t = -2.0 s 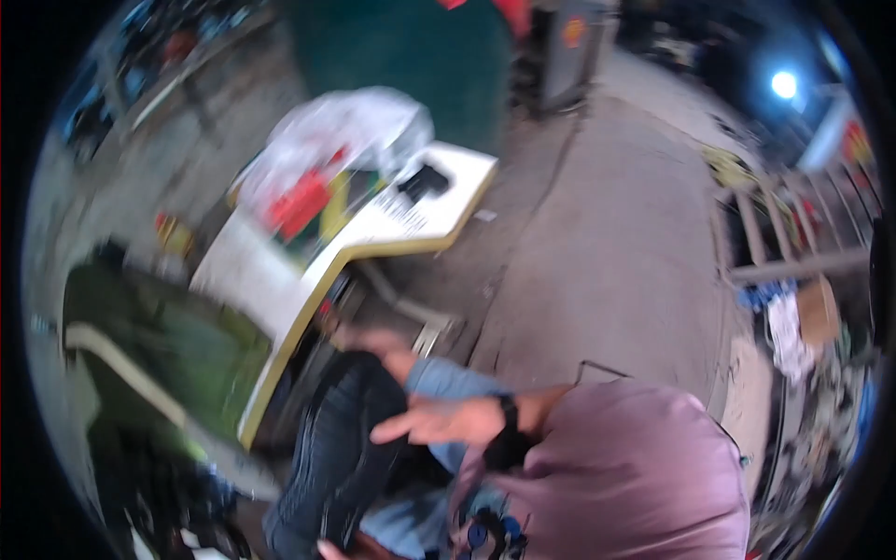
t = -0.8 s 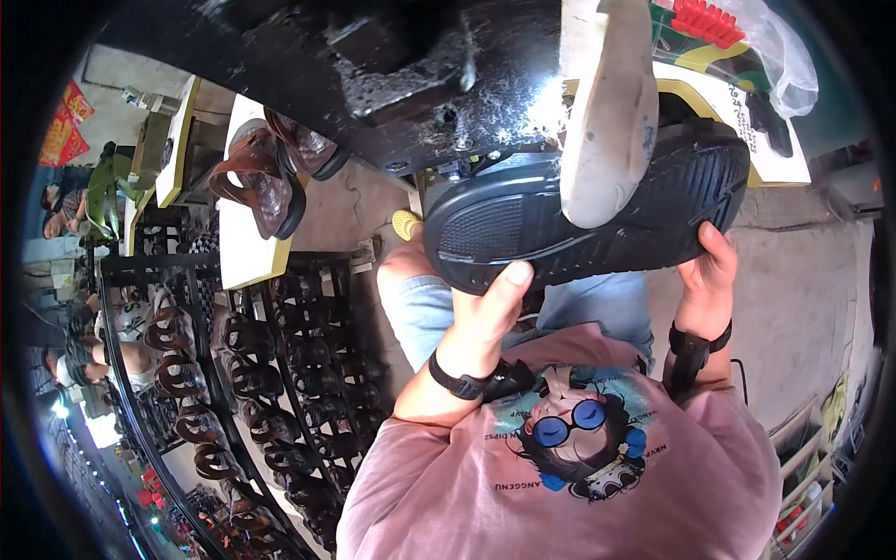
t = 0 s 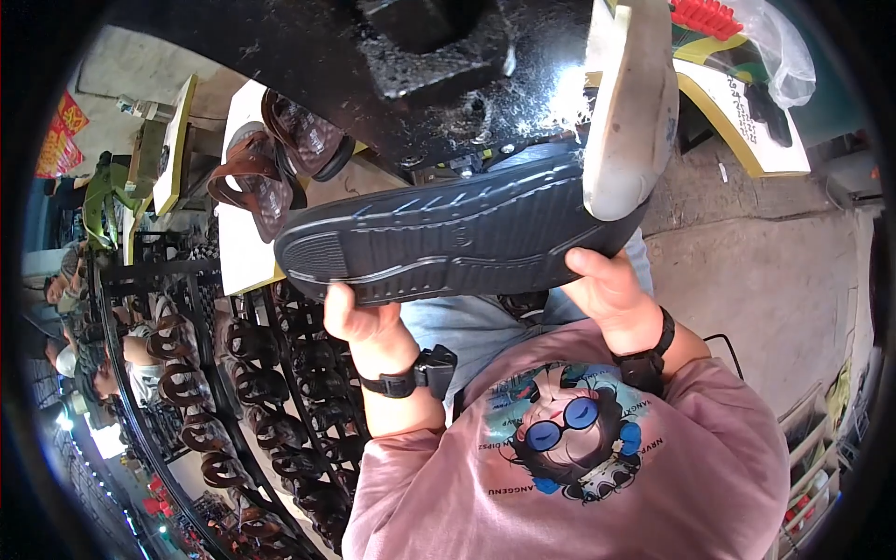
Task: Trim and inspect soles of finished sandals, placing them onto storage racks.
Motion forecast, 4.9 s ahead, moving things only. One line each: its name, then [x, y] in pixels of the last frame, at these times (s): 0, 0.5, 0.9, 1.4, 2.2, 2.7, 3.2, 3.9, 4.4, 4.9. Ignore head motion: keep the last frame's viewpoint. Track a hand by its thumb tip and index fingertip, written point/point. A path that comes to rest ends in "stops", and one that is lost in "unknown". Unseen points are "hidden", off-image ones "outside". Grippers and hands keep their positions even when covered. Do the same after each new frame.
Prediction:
brown sandal with black sole: [462, 231] [468, 229] [466, 243] [513, 238] [526, 229] [528, 225] [469, 233] [504, 222] [528, 215] [329, 281]
left hand: [324, 290]/[330, 218] [452, 247]/[422, 171] [440, 256]/[418, 205] [495, 258]/[458, 202] [463, 268]/[445, 215] [397, 280]/[409, 224] [420, 215]/[378, 180] [477, 249]/[459, 208] [480, 257]/[467, 206] [246, 376]/[232, 329]
right hand: [573, 259]/[548, 201] [489, 275]/[480, 212] [466, 286]/[457, 224] [506, 206]/[535, 169] [546, 329]/[534, 289] [569, 252]/[570, 186] [443, 285]/[434, 239] [512, 270]/[549, 183] [572, 240]/[571, 152] [504, 269]/[512, 201]

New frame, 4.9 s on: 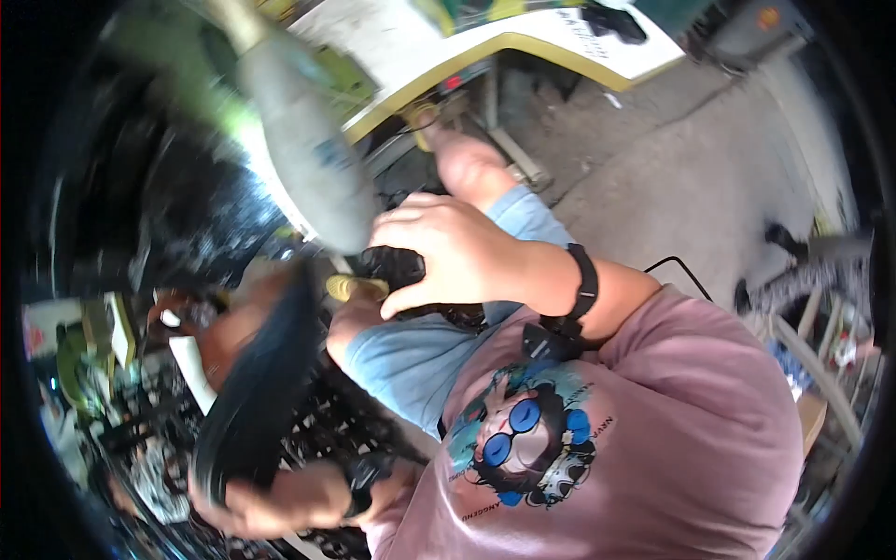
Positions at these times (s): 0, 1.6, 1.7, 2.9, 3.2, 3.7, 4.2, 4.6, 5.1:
brown sandal with black sole: [255, 378] [187, 385] stops
brown sandal with black sole: hidden [425, 226] [424, 224] [339, 301] [342, 289] [358, 289] [372, 263] [349, 265] [400, 223]
left hand: [222, 479]/[200, 446] [407, 271]/[378, 231] [400, 276]/[374, 235] [197, 416]/[189, 358] [334, 315]/[287, 278] [355, 335]/[317, 314] [412, 305]/[380, 246] [388, 294]/[353, 247] [333, 326]/[315, 285]
right hand: [394, 303]/[374, 240] [604, 286]/[523, 273] [599, 236]/[517, 227] [415, 301]/[381, 253] [379, 323]/[347, 266] [398, 283]/[396, 244] [377, 246]/[337, 182] [384, 249]/[402, 203] [459, 235]/[409, 136]

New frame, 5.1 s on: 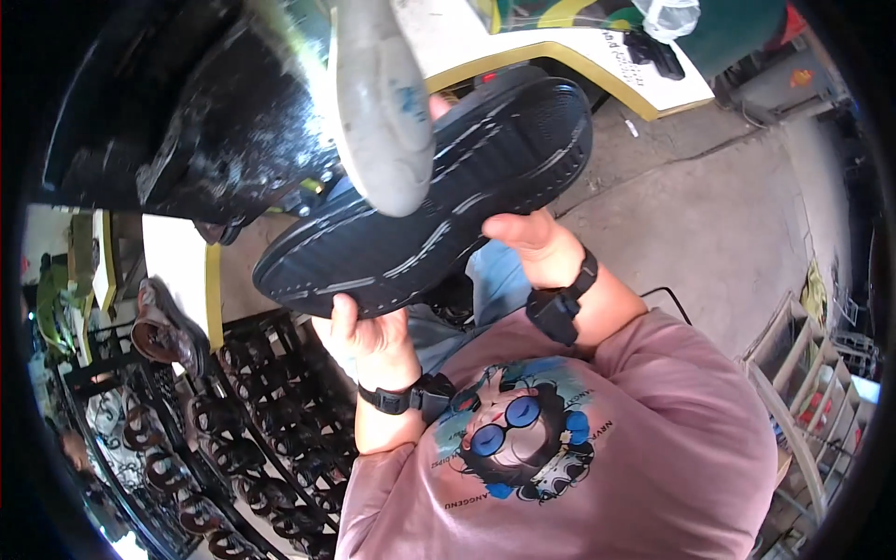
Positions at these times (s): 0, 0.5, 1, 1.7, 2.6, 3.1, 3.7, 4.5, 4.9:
brown sandal with black sole: [427, 203] [358, 256] [351, 258] [382, 242] [167, 263] [159, 274] stops
brown sandal with black sole: [193, 211] [193, 211] [193, 211] [193, 211] [193, 211] [264, 322] [452, 223] [371, 238] [323, 272]
left hand: [333, 295]/[321, 251] [197, 336]/[208, 263] [355, 259]/[319, 228] [361, 280]/[345, 241] [209, 297]/[194, 279] [342, 363]/[315, 332] [450, 243]/[432, 209] [285, 322]/[283, 263] [162, 359]/[164, 288]
right hand: [484, 226]/[452, 121] [387, 287]/[369, 243] [352, 325]/[322, 256] [436, 242]/[429, 176] [409, 250]/[401, 217] [368, 300]/[351, 245] [565, 357]/[558, 291] [513, 221]/[477, 168] [410, 277]/[384, 230]

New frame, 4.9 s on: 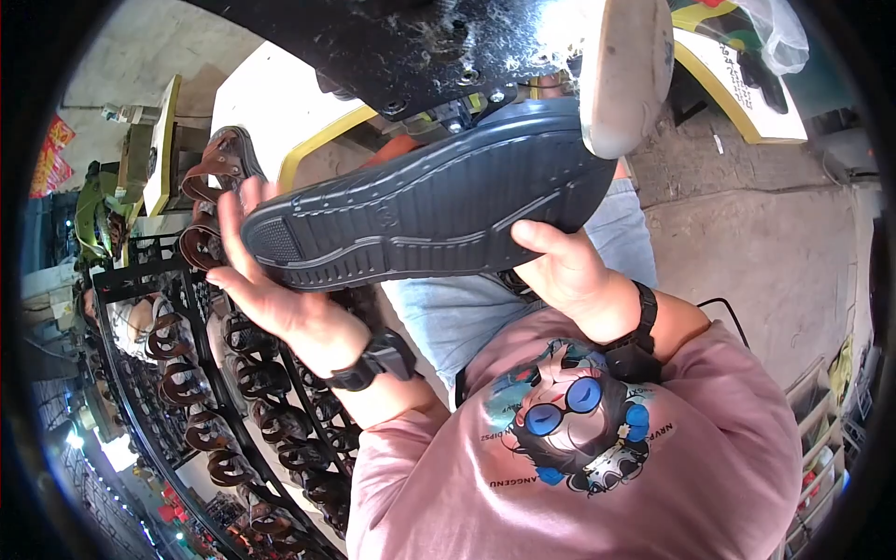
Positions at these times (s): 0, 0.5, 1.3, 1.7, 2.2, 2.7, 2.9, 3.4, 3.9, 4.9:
brown sandal with black sole: [434, 203] [455, 207] [511, 188] [523, 187] [492, 191] [469, 195] [481, 192] [511, 184] [503, 188] [263, 115]
left hand: [217, 268]/[232, 195] [431, 221]/[403, 165] [501, 222]/[457, 166] [445, 242]/[417, 194] [322, 267]/[348, 208] [482, 195]/[449, 156] [469, 198]/[443, 162] [467, 221]/[452, 184] [423, 220]/[410, 179] [362, 155]/[349, 135]
right hand: [519, 230]/[499, 176] [458, 250]/[449, 189] [488, 188]/[524, 103] [553, 267]/[547, 252] [519, 222]/[514, 178] [437, 257]/[432, 187] [465, 253]/[467, 173] [548, 218]/[548, 132] [522, 207]/[530, 137] [481, 202]/[482, 184]

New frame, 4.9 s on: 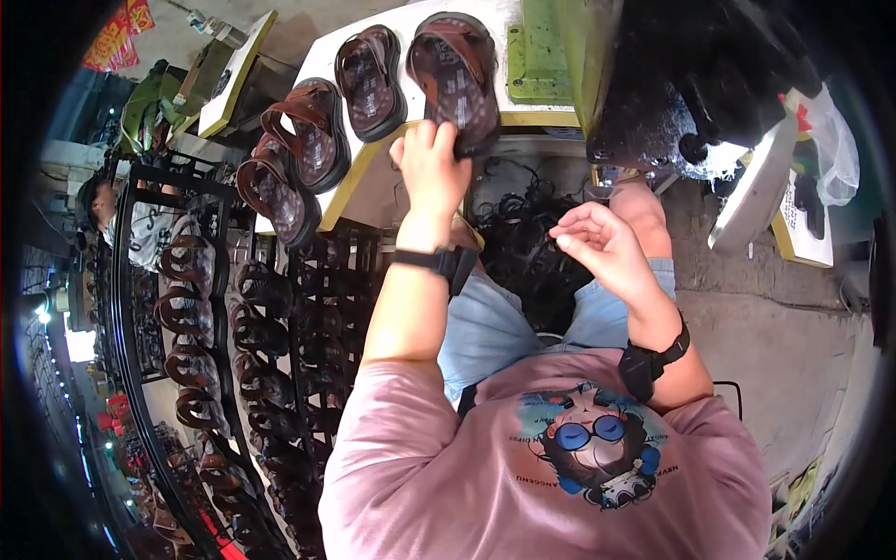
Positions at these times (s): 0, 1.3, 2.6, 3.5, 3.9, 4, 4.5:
brown sandal with black sole: [454, 81] [626, 240] [569, 238] [609, 230] [598, 233] [615, 238] [545, 227]
left hand: [457, 157]/[455, 134] [548, 262]/[554, 213] [520, 274]/[497, 216] [588, 282]/[574, 213] [519, 261]/[519, 206] [516, 257]/[514, 207] [381, 151]/[363, 139]
right hand: [558, 241]/[563, 225] [714, 307]/[707, 249] [595, 276]/[607, 243] [608, 233]/[664, 193] [641, 318]/[634, 262] [646, 295]/[649, 240] [534, 281]/[538, 235]

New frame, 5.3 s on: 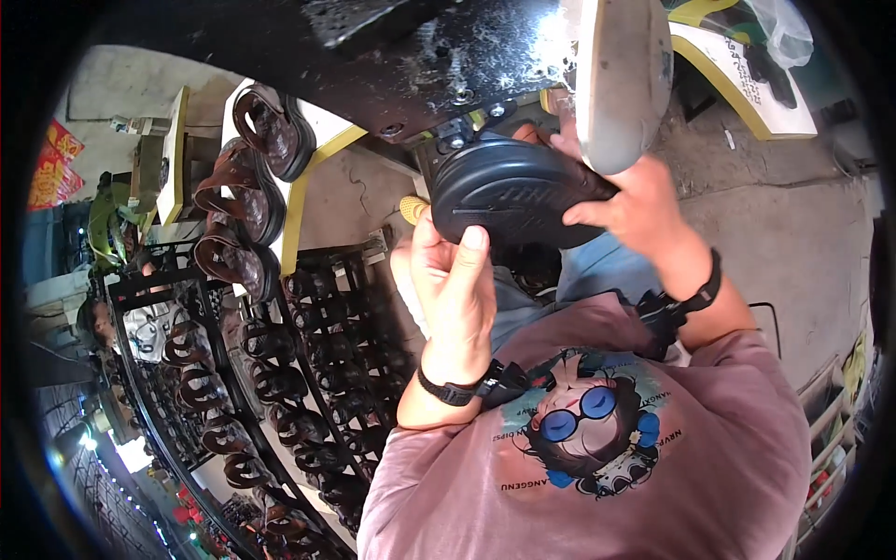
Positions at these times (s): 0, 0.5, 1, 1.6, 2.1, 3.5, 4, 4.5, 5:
brown sandal with black sole: [518, 193] [506, 214] [382, 130] [314, 93] [298, 100] [103, 384] [103, 384] [103, 384] hidden
red plastic clip: hidden hidden outside [368, 153] [260, 104] [91, 364] stops
dark brown strapped sandal: hidden hidden hidden hidden hidden [221, 476] [271, 443] [237, 208] [320, 276]
dark brown strapped sandal: hidden hidden hidden hidden hidden [213, 444] [273, 403] [274, 156] [248, 158]
pair of dark brown sandals: hidden hidden hidden hidden hidden [191, 392] [247, 320] [308, 80] [303, 77]
left hand: [478, 225]/[465, 190] [399, 229]/[397, 189] [281, 160]/[265, 148] [370, 131]/[340, 111] [266, 219]/[255, 221] [233, 448]/[236, 466] [280, 427]/[271, 431] [259, 173]/[255, 183] [387, 299]/[364, 287]
right hand: [564, 221]/[565, 143] [521, 217]/[551, 169] outside [404, 140]/[399, 120] [312, 121]/[305, 71] [202, 396]/[186, 382] [269, 322]/[273, 307] [322, 91]/[325, 58] [461, 272]/[438, 216]

